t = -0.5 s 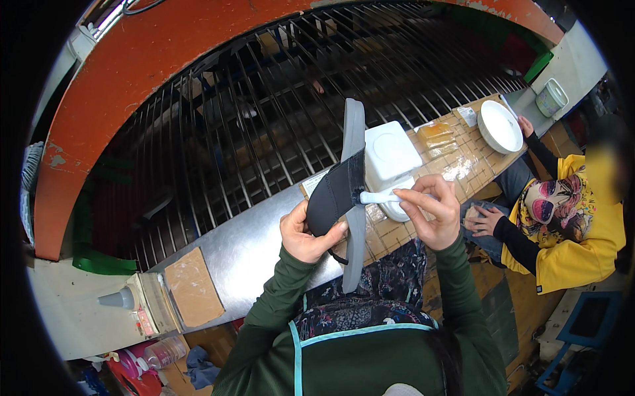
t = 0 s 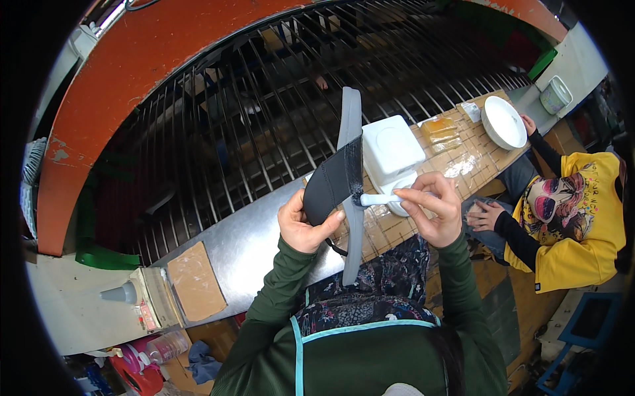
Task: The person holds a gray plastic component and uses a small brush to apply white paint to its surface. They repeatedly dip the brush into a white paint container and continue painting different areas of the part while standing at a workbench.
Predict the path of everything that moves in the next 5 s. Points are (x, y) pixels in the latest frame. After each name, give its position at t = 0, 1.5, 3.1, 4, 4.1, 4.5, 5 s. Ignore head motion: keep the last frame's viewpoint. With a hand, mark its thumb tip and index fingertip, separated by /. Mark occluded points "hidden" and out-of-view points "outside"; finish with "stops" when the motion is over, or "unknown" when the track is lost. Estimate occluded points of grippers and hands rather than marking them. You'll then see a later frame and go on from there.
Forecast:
gray sandal with black strap: (349, 186) (348, 186) (332, 181) (317, 177) (317, 176) (311, 168) (301, 160)
left hand: (340, 213)/(327, 197) (337, 209)/(326, 186) (327, 205)/(305, 171) (333, 206)/(300, 187) (334, 206)/(301, 186) (328, 197)/(294, 180) (315, 186)/(282, 172)
right hand: (402, 205)/(399, 189) (402, 205)/(398, 190) (388, 208)/(382, 195) (391, 209)/(388, 196) stops

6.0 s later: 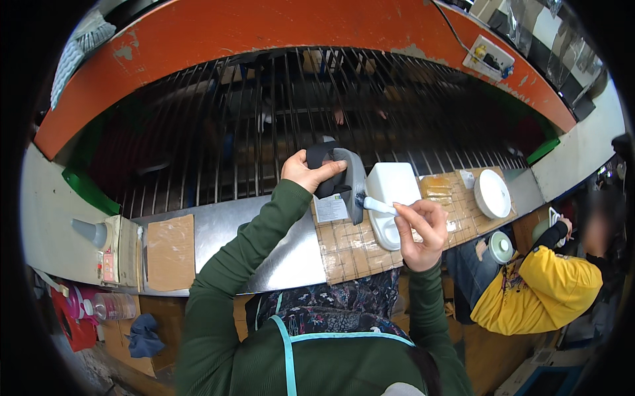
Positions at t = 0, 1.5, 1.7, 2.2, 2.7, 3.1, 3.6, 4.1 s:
gray sandal with black strap: (345, 175) (299, 191) (278, 207) (259, 216) (264, 208) (276, 227) (266, 214) (264, 202)
small white-handled brush: (385, 208) (347, 216) (323, 269) (302, 289) (282, 281) (315, 186) (309, 242) (336, 239)
left hand: (341, 165)/(327, 160) (270, 185)/(297, 172) (254, 219)/(278, 200) (240, 235)/(252, 214) (255, 229)/(264, 212) (257, 231)/(267, 215) (250, 237)/(259, 223) (239, 218)/(247, 206)
right hand: (395, 219)/(397, 204) (361, 230)/(362, 216) (337, 271)/(333, 259) (318, 290)/(309, 281) (304, 278)/(290, 266) (327, 203)/(322, 185) (331, 257)/(319, 238) (351, 249)/(352, 236)

